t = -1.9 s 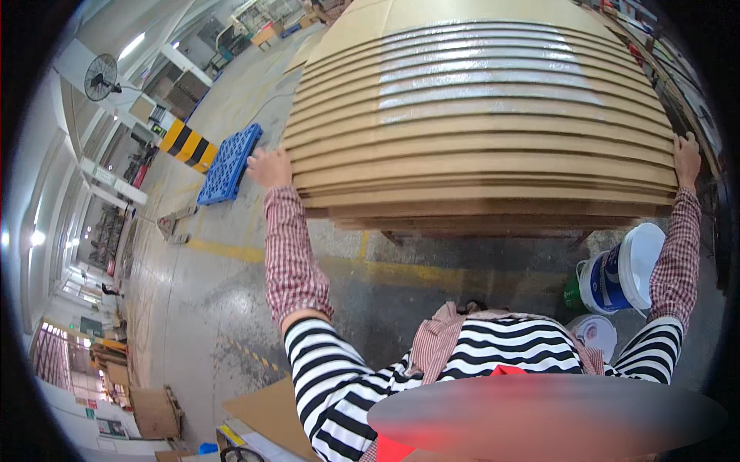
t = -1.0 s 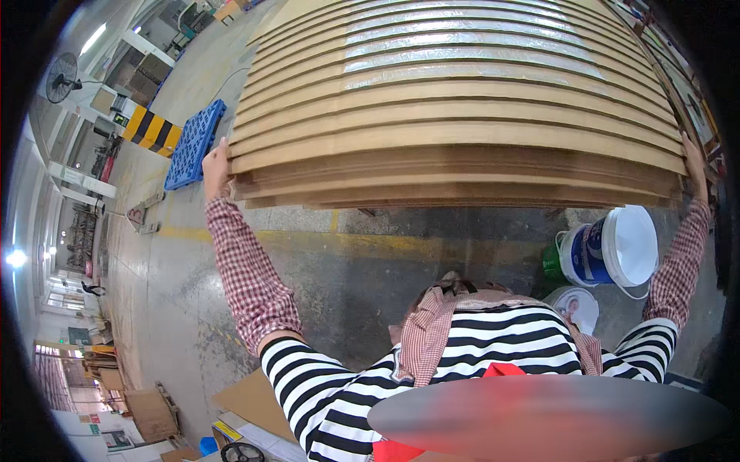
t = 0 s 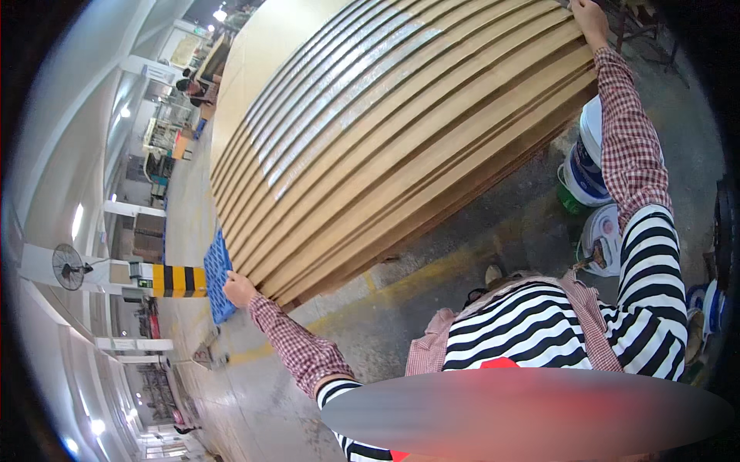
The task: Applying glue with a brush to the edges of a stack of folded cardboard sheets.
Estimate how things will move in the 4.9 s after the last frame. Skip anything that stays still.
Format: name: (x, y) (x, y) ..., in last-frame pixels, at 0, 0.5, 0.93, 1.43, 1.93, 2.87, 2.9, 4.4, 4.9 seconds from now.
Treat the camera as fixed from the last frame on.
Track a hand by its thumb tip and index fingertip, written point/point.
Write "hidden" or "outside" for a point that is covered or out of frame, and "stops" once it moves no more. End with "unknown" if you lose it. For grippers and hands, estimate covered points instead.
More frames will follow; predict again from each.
fanned stack of folded cardboard sheets: (379, 127) (366, 126) (364, 134) (357, 132) (366, 123) (359, 132) stops
right hand: outside/(575, 11) (551, 16)/(562, 20) (543, 19)/(558, 22) (562, 11)/(568, 16) (554, 17)/(562, 21) (558, 2)/(563, 1) (558, 3)/(565, 3) (554, 13)/(564, 24) (552, 10)/(558, 9)

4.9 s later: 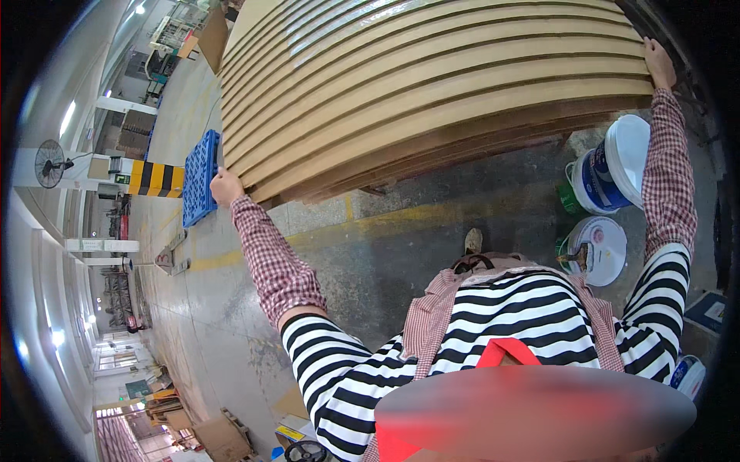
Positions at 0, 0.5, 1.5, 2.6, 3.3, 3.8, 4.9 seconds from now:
fanned stack of folded cardboard sheets: (410, 49) (422, 41) (409, 46) (422, 48) (416, 37) (411, 43) (420, 33)
left hand: (221, 167)/(226, 176) (224, 168)/(229, 177) (227, 186)/(239, 197) (213, 182)/(220, 186) (223, 173)/(228, 180) (221, 163)/(229, 173) (226, 164)/(234, 181)
right hand: (646, 37)/(650, 41) (648, 43)/(650, 49) (640, 48)/(652, 64) (658, 49)/(661, 52) (643, 41)/(644, 48) unknown

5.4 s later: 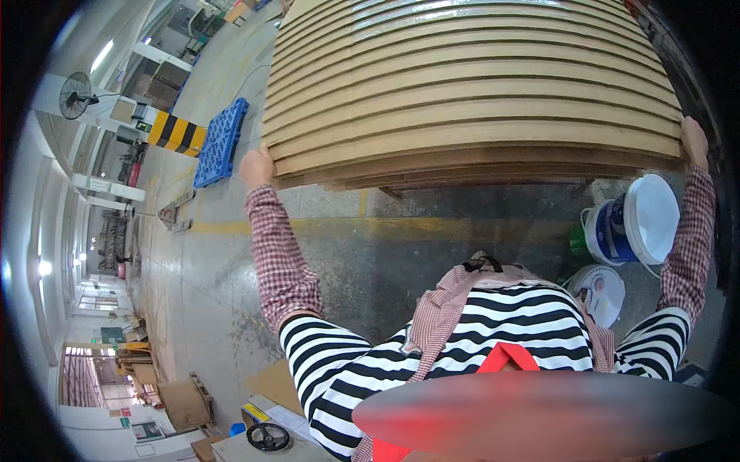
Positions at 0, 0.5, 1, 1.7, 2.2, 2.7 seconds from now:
fanned stack of folded cardboard sheets: (468, 55) (478, 57) (473, 59) (490, 45) (496, 50) (480, 52)
left hand: (264, 144)/(257, 160) (255, 145)/(261, 164) (247, 144)/(251, 154) (256, 132)/(260, 149) (257, 130)/(260, 151) (261, 125)/(266, 146)

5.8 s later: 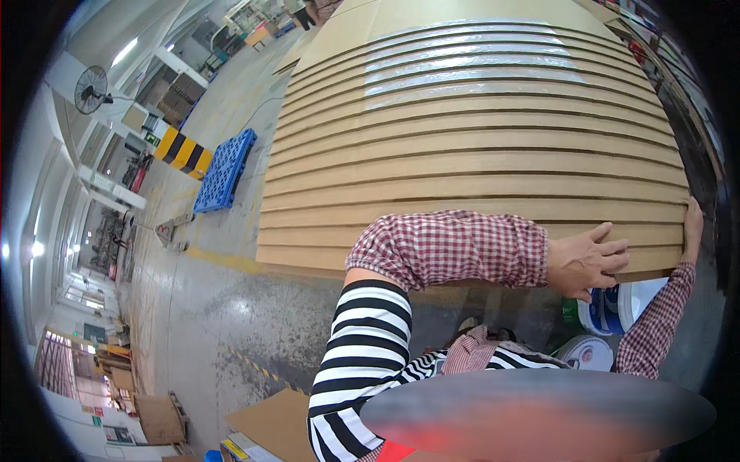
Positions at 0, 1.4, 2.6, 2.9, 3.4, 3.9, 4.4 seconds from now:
fanned stack of folded cardboard sheets: (472, 127) (461, 124) (461, 121) (462, 121) (598, 150) stops
wide glue brush: (559, 364) (559, 364) (559, 364) (559, 364) (557, 363) (555, 361) (534, 366)
left hand: (582, 297)/(605, 277) (580, 298)/(606, 277) (579, 296)/(607, 276) (578, 296)/(606, 275) (573, 277)/(606, 249) (555, 269)/(586, 235) (544, 273)/(575, 228)
right hand: (676, 199)/(683, 194) (672, 190)/(678, 189) (676, 188)/(683, 190) (671, 190)/(681, 191) (688, 213)/(688, 204) (564, 375)/(572, 371) (523, 368)/(524, 361)

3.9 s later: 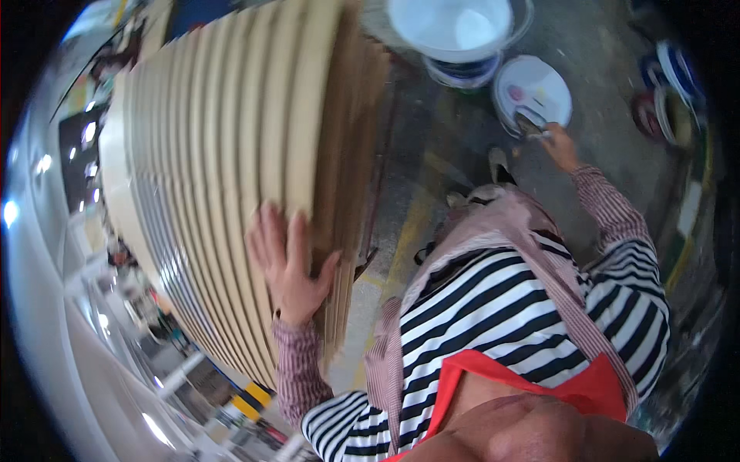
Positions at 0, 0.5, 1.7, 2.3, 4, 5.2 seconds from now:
wide glue brush: (533, 128) (535, 140) (458, 13) (457, 30) (130, 378) (226, 387)
left hand: (337, 247)/(303, 206) (330, 276)/(286, 236) (343, 270)/(305, 237) (347, 272)/(306, 237) (279, 291)/(251, 281) (230, 338)/(223, 341)
right hand: (548, 141)/(549, 128) (525, 163)/(519, 155) (462, 11)/(459, 8) (460, 26)/(456, 23) (70, 108)/(70, 112) (188, 293)/(191, 277)

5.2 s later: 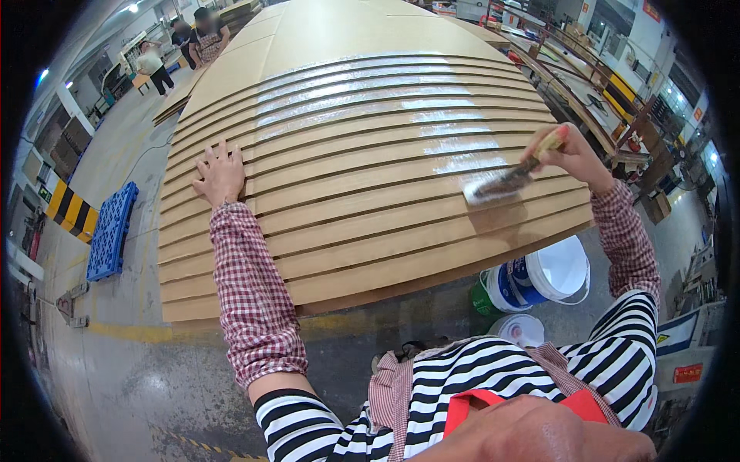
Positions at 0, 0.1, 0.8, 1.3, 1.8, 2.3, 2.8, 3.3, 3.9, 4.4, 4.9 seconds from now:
wide glue brush: (515, 177) (521, 162) (469, 63) (428, 81) (408, 107) (394, 140) (359, 136) (327, 128) (327, 117) (347, 61) (307, 94)
right hand: (540, 148)/(532, 148) (541, 122)/(532, 121) (486, 48)/(480, 48) (443, 50)/(438, 54) (412, 60)/(412, 66) (388, 91)/(391, 96) (346, 97)/(353, 98) (311, 89)/(322, 92) (333, 82)/(338, 87) (362, 33)/(362, 37) (301, 79)/(321, 81)

